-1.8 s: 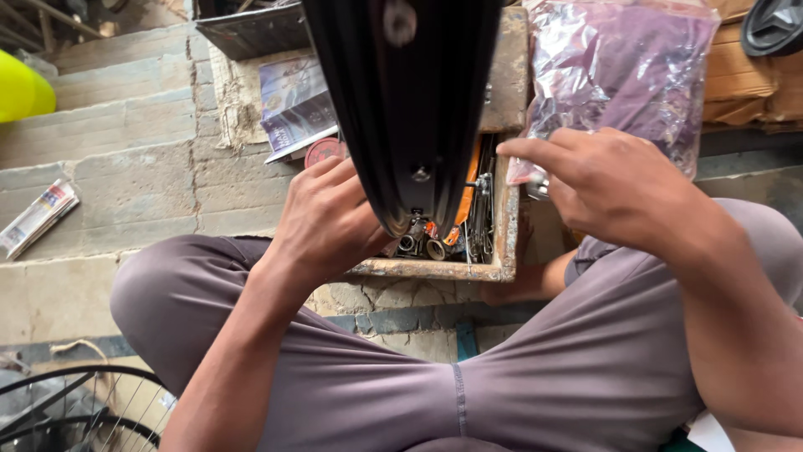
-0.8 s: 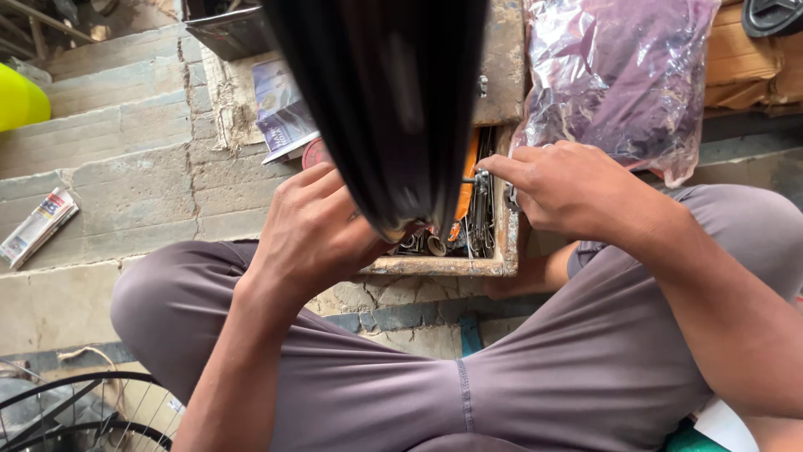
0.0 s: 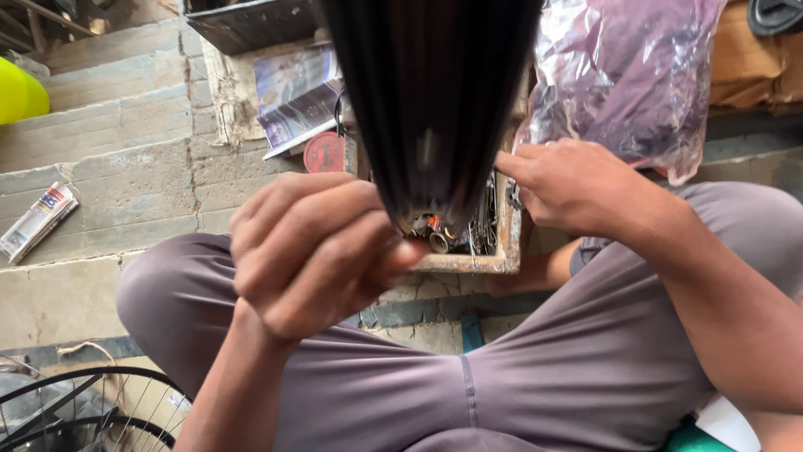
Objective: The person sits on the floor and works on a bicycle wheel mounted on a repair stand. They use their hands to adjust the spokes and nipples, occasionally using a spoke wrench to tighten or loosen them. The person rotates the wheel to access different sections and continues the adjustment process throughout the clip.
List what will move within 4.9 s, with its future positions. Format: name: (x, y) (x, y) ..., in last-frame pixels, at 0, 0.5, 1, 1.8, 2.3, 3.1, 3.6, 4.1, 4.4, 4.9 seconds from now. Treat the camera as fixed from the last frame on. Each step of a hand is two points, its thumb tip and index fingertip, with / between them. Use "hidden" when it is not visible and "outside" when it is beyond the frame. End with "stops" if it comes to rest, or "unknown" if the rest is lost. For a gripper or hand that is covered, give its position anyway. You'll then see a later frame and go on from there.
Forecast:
black spoked bicycle wheel: (429, 100) (459, 100) (444, 94) (363, 93) (376, 92) (281, 77) (279, 84) (291, 89) (326, 97) (337, 101)
round metal spoke wrench: (514, 196) (517, 193) (512, 186) (512, 180) (513, 155) (421, 133) (421, 135) (427, 105) (428, 119) (429, 118)
left hand: (427, 240)/(396, 212) (439, 219)/(415, 191) (393, 203)/(402, 193) (390, 220)/(389, 220) (419, 228)/(395, 205) (370, 105)/(355, 109) (409, 107)/(402, 122) (387, 102)/(394, 79) (393, 114)/(398, 91) (401, 113)/(411, 98)
right hand: (529, 190)/(500, 166) (532, 184)/(506, 167) (532, 182)/(510, 166) (528, 180)/(519, 167) (520, 154)/(513, 131) (433, 137)/(430, 117) (430, 137)/(419, 126) (430, 109)/(427, 93) (439, 140)/(430, 122) (437, 131)/(427, 107)

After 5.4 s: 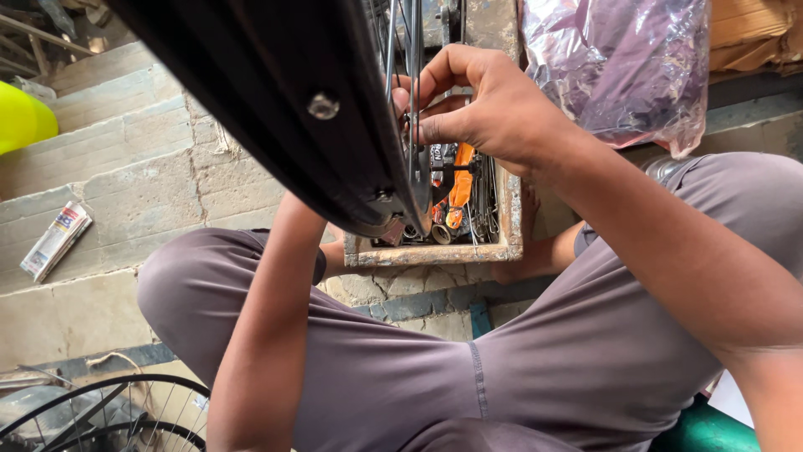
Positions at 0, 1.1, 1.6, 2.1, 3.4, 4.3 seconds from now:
black spoked bicycle wheel: (289, 100) (236, 94) (240, 98) (243, 99) (239, 107) (253, 119)
round metal spoke wrench: (412, 127) (422, 130) (412, 121) (408, 128) (437, 126) (415, 134)
left hand: (405, 92)/(413, 94) (411, 122)/(402, 111) (400, 99)/(404, 87) (393, 103)/(397, 97) (404, 109)/(391, 91) (400, 102)/(393, 117)
right hand: (416, 132)/(422, 101) (436, 145)/(409, 121) (414, 121)/(407, 113) (402, 145)/(414, 123) (446, 127)/(441, 99) (419, 135)/(409, 122)

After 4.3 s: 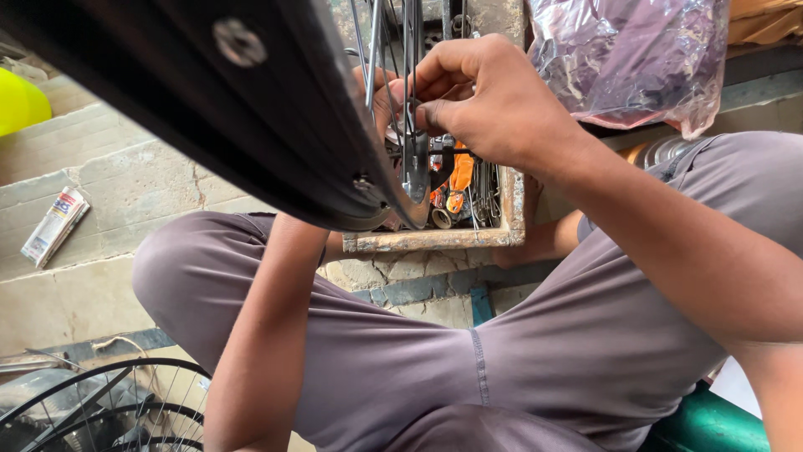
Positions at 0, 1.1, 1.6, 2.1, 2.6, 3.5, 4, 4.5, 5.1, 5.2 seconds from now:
black spoked bicycle wheel: (245, 100) (279, 99) (245, 98) (221, 93) (193, 103) (221, 100) (317, 94) (272, 90) (330, 94) (322, 87)
round metal spoke wrench: (414, 116) (411, 115) (422, 111) (441, 69) (409, 118) (410, 111) (425, 112) (409, 113) (444, 67) (456, 77)
left hand: (398, 82)/(391, 98) (397, 81)/(377, 95) (420, 96)/(380, 107) (386, 94)/(383, 66) (391, 86)/(390, 81) (381, 96)/(395, 99) (419, 97)/(422, 98) (352, 100)/(355, 86) (393, 155)/(386, 127) (394, 151)/(389, 116)
right hand: (418, 117)/(408, 103) (409, 125)/(424, 111) (426, 113)/(408, 95) (459, 82)/(455, 43) (419, 131)/(415, 101) (421, 115)/(421, 100) (439, 114)/(425, 100) (420, 107)/(409, 95) (446, 56)/(442, 57) (460, 75)/(450, 62)

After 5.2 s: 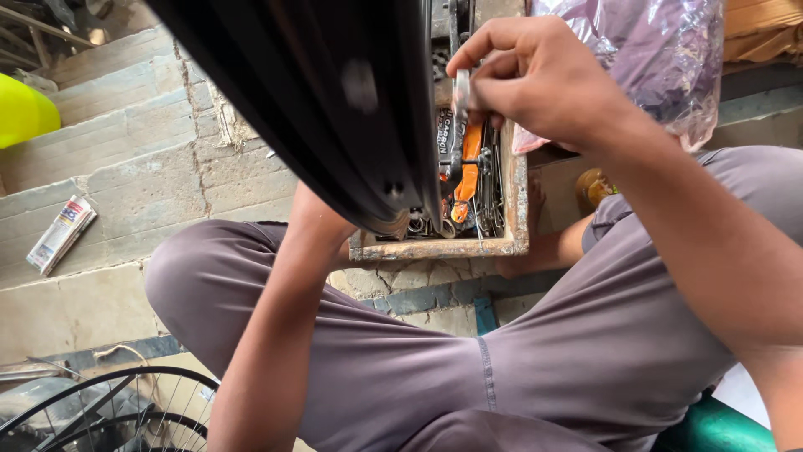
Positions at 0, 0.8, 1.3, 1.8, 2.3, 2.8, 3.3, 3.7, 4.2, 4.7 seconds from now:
black spoked bicycle wheel: (333, 100) (320, 97) (277, 103) (274, 108) (265, 100) (522, 60) (578, 23) (588, 21) (592, 7) (589, 21)
round metal spoke wrench: (462, 92) (427, 131) (426, 130) (421, 127) (416, 120) (440, 112) (464, 105) (461, 105) (464, 83) (484, 121)
left hand: (401, 162)/(397, 128) (417, 99)/(414, 89) (411, 113)/(421, 109) (408, 97)/(402, 109) (398, 138)/(400, 124) (435, 133)/(450, 97) (470, 109)/(426, 102) (455, 94)/(438, 77) (450, 64)/(433, 48) (478, 76)/(484, 65)
right hand: (466, 89)/(457, 77) (433, 137)/(410, 122) (431, 139)/(446, 117) (431, 140)/(413, 117) (432, 117)/(425, 98) (505, 49)/(501, 36) (489, 90)/(481, 78) (475, 94)/(466, 78) (467, 85)/(461, 70) (498, 112)/(495, 98)

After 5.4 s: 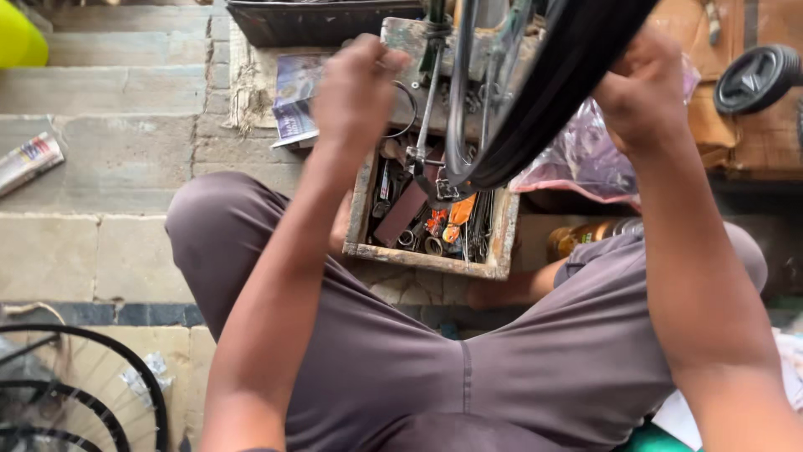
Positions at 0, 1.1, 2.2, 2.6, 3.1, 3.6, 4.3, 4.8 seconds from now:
black spoked bicycle wheel: (552, 82) (580, 75) (578, 77) (572, 59) (572, 59) outside outside outside
round metal spoke wrench: hidden (552, 85) (551, 87) (546, 96) hidden hidden (528, 105) (515, 120)
left hand: (400, 62)/(390, 74) (434, 125)/(407, 153) (444, 94)/(443, 82) (432, 135)/(409, 150) (422, 100)/(412, 99) (537, 125)/outside (350, 42)/(374, 45) (379, 11)/(385, 21)
right hand: (568, 59)/(581, 38) (544, 73)/(544, 70) (540, 75)/(542, 73) (529, 97)/(527, 101) (551, 132)/(533, 127) (527, 120)/(507, 118) (531, 96)/(518, 65) (518, 120)/(507, 118)

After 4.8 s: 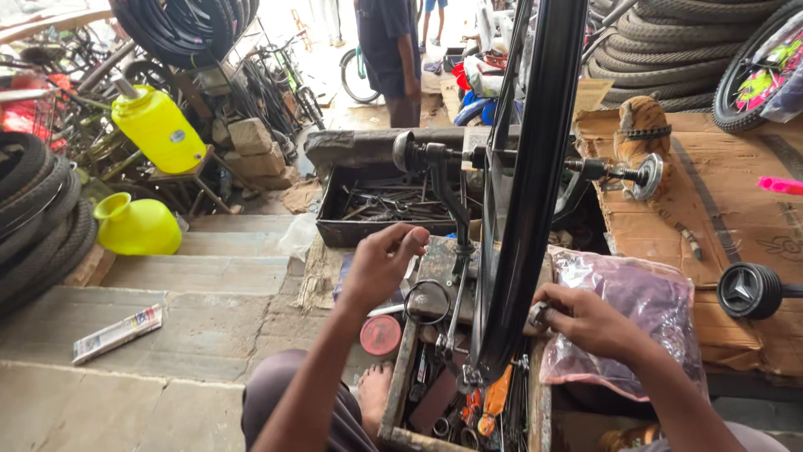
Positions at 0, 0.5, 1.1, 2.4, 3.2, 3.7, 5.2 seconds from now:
black spoked bicycle wheel: (527, 169) (517, 181) (517, 181) (517, 181) (459, 273) (452, 271) (449, 275)
round metal spoke wrench: (538, 315) (541, 320) (538, 317) (534, 396) (558, 381) (532, 401) (564, 368)
left hand: (423, 238)/(427, 243) (468, 300)/(459, 296) (458, 317)/(453, 311) (437, 345)/(434, 333) (437, 378)/(436, 388) (446, 385)/(436, 390) (444, 387)/(436, 384)
right hand: (541, 316)/(531, 313) (543, 323)/(533, 319) (542, 322)/(529, 313) (553, 402)/(512, 363) (567, 384)/(518, 358) (545, 405)/(527, 384) (562, 366)/(534, 348)

